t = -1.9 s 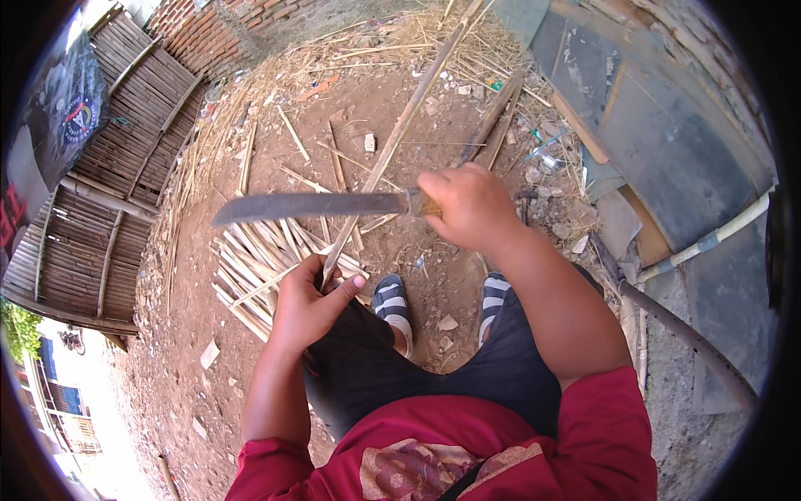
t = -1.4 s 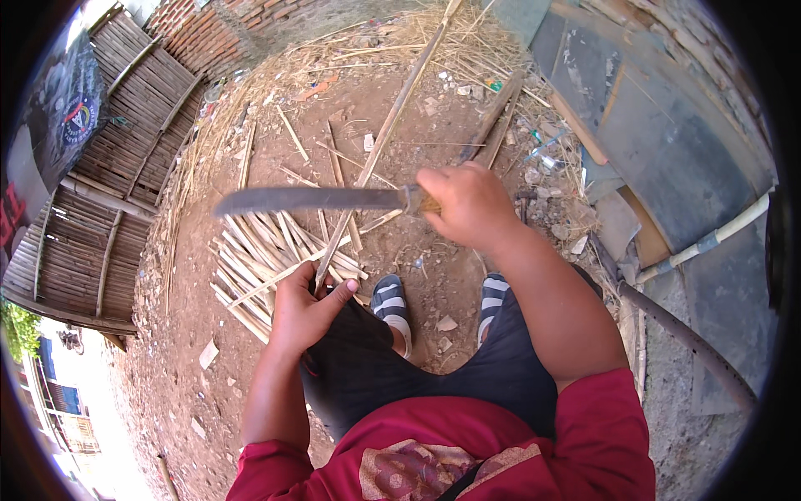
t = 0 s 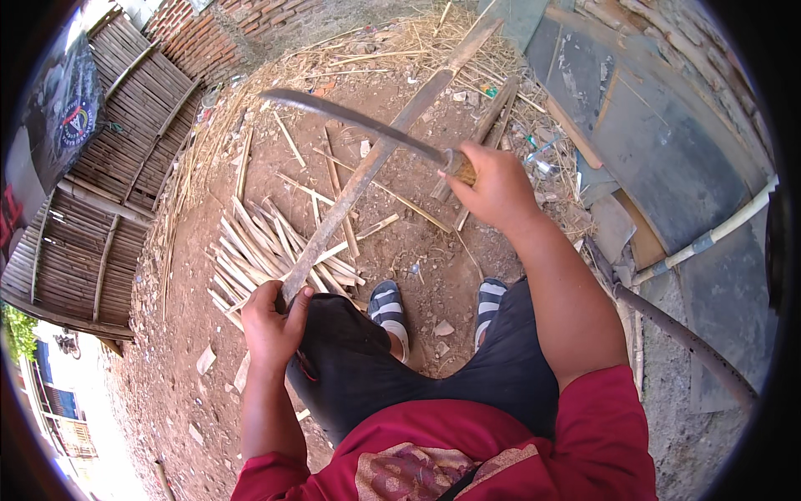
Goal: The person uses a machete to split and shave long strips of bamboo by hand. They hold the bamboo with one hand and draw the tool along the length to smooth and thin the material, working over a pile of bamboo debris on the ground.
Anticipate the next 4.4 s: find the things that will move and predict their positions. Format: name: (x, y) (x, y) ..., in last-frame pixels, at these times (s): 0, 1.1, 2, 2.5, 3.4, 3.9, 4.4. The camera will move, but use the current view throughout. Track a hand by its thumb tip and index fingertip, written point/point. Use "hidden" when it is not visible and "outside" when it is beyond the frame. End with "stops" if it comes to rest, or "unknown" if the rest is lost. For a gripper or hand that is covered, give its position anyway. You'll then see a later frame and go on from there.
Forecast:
machete with wooden handle: (378, 128) (360, 189) (378, 155) (365, 191) (385, 141) (371, 171) (368, 182)
long pale bamboo strip: (373, 163) (354, 205) (349, 203) (351, 214) (350, 208) (361, 221) (358, 218)
left hand: (305, 289)/(284, 298) (281, 322)/(266, 323) (267, 326)/(252, 328) (269, 327)/(252, 327) (270, 344)/(264, 354) (271, 347)/(269, 365) (266, 348)/(265, 366)
right hand: (448, 183)/(461, 172) (450, 199)/(456, 177) (470, 181)/(475, 161) (455, 194)/(464, 176) (468, 175)/(474, 154) (461, 179)/(466, 162) (460, 183)/(468, 166)

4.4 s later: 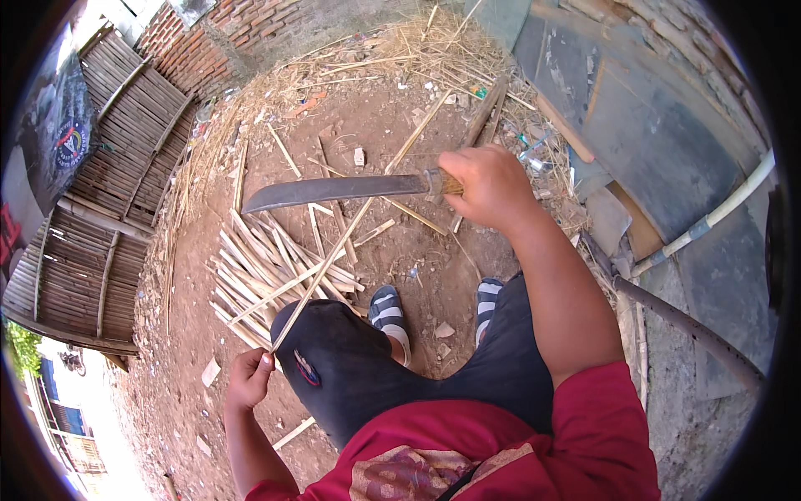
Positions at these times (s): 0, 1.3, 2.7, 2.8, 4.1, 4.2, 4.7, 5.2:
machete with wooden handle: (360, 187) (405, 107) (359, 184) (371, 159) (372, 160) (355, 210) (360, 186) (360, 189)
long pale bamboo strip: (354, 223) (397, 138) (406, 138) (399, 135) (402, 134) (409, 138) (410, 142) (397, 139)
left hand: (268, 354)/(268, 372) (356, 236)/(335, 243) (360, 236)/(338, 238) (354, 233)/(331, 236) (358, 243)/(336, 245) (359, 243)/(337, 245) (359, 241)/(332, 246) (350, 230)/(325, 231)
right hand: (451, 184)/(458, 166) (455, 161)/(466, 151) (440, 202)/(437, 180) (449, 187)/(451, 167) (439, 194)/(446, 171) (429, 211)/(432, 187) (434, 201)/(436, 179) (434, 207)/(437, 183)

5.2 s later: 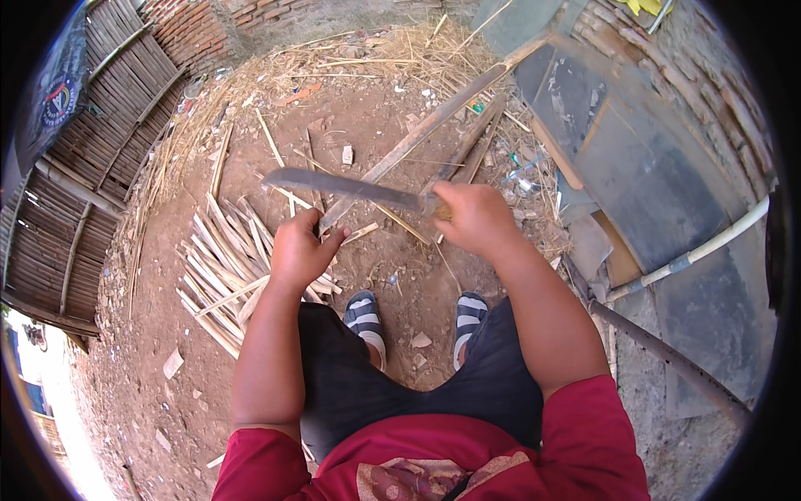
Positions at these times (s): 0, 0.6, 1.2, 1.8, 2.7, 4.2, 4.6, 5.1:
machete with wooden handle: (363, 190) (346, 205) (376, 159) (363, 187) (362, 174) (349, 217) (366, 179) (374, 167)
long pale bamboo strip: (408, 144) (425, 154) (408, 150) (420, 156) (425, 167) (420, 161) (393, 151) (395, 148)
left hand: (347, 232)/(319, 231) (363, 240)/(333, 236) (359, 241)/(329, 240) (361, 240)/(332, 238) (369, 243)/(339, 242) (364, 244)/(337, 249) (350, 236)/(325, 240) (343, 230)/(318, 236)
right hand: (438, 219)/(444, 195) (428, 222)/(429, 193) (440, 208)/(444, 183) (438, 216)/(441, 194) (433, 214)/(437, 191) (433, 219)/(433, 196) (445, 211)/(447, 186) (455, 202)/(460, 180)

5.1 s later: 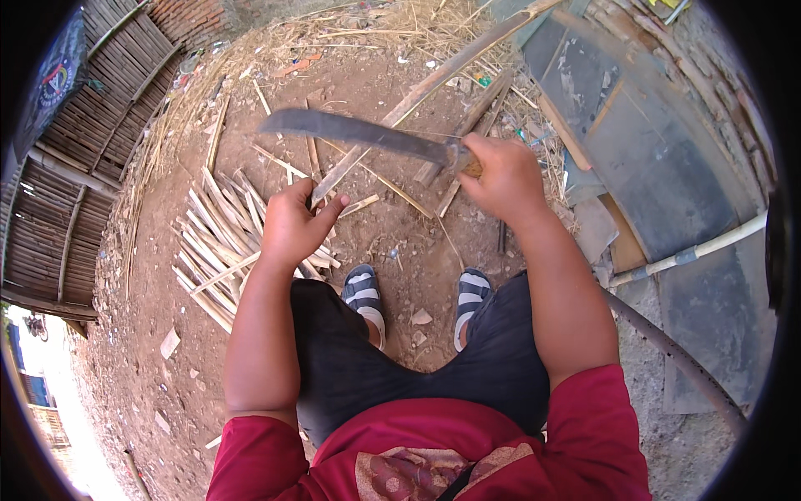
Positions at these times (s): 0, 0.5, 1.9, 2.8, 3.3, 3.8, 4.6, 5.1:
machete with wooden handle: (376, 135) (392, 123) (440, 91) (436, 84) (414, 99) (409, 111) (452, 77) (525, 52)
long pale bamboo strip: (398, 115) (395, 123) (396, 130) (401, 132) (386, 125) (357, 124) (337, 141) (311, 165)
left hand: (341, 202)/(314, 208) (343, 200)/(310, 210) (340, 206)/(311, 209) (344, 198)/(312, 204) (333, 190)/(301, 197) (258, 228)/(219, 234) (234, 265)/(208, 274) (226, 269)/(201, 284)
right hand: (462, 174)/(468, 152) (469, 169)/(473, 145) (490, 150)/(499, 134) (470, 149)/(481, 130) (476, 156)/(483, 137) (495, 157)/(499, 130) (501, 147)/(508, 121) (533, 124)/(543, 119)

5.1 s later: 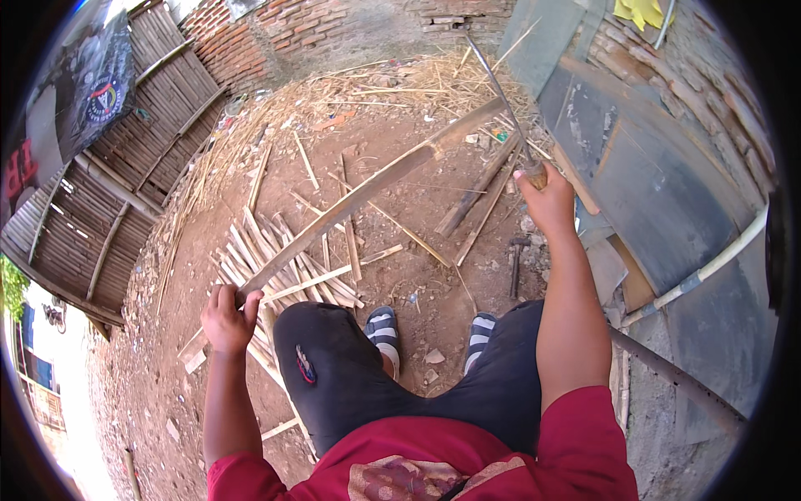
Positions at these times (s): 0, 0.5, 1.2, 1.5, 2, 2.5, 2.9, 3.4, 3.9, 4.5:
machete with wooden handle: (508, 110) (519, 119) (538, 135) (545, 139) (550, 148) (543, 151) (536, 142) (557, 149) (558, 149) (542, 143)
long pale bamboo strip: (335, 213) (232, 298) (229, 401) (231, 367) (206, 414) (233, 473) (215, 362) (310, 203) (417, 190) (417, 190)
left hand: (262, 288)/(239, 297) (227, 364)/(230, 382) (248, 445)/(261, 460) (245, 402)/(258, 418) (221, 427)/(229, 444) (235, 470)/(246, 487) (228, 378)/(239, 393) (306, 209)/(313, 217) (372, 207)/(354, 203) (340, 293)/(334, 292)
right hand: (517, 174)/(529, 168) (518, 180)/(528, 184) (524, 177)/(532, 184) (531, 181)/(539, 190) (537, 179)/(545, 191) (529, 179)/(536, 191) (522, 176)/(528, 187) (536, 180)/(541, 191) (537, 185)/(544, 193) (527, 175)/(530, 187)

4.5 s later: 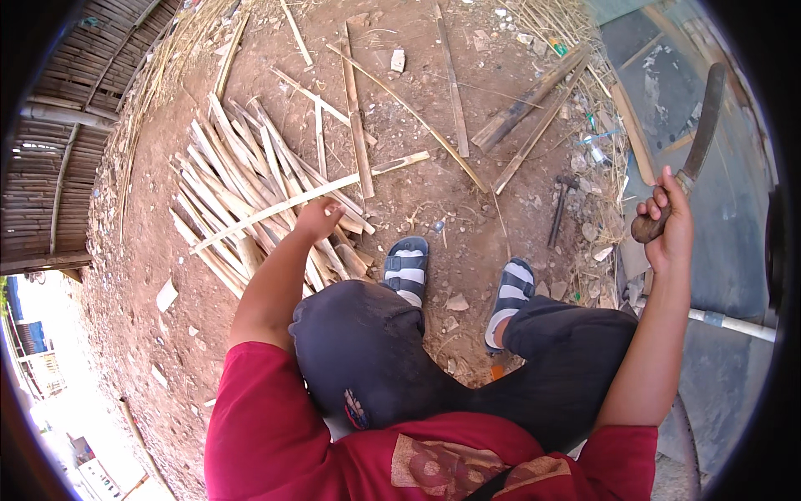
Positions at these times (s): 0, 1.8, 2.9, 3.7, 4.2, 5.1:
machete with wooden handle: (700, 148) (670, 128) (523, 153) (456, 159) (438, 205) (445, 227)
brown bamboo strip: (355, 113) (262, 115) (329, 107) (304, 121) (303, 120) (295, 126)
left hand: (344, 211)/(334, 206) (217, 155)/(205, 157) unknown
right hand: (668, 167)/(662, 181) (633, 156)/(631, 170) (542, 221)/(546, 214) (449, 217)/(460, 214) (437, 244)/(446, 238) (439, 253)/(448, 244)

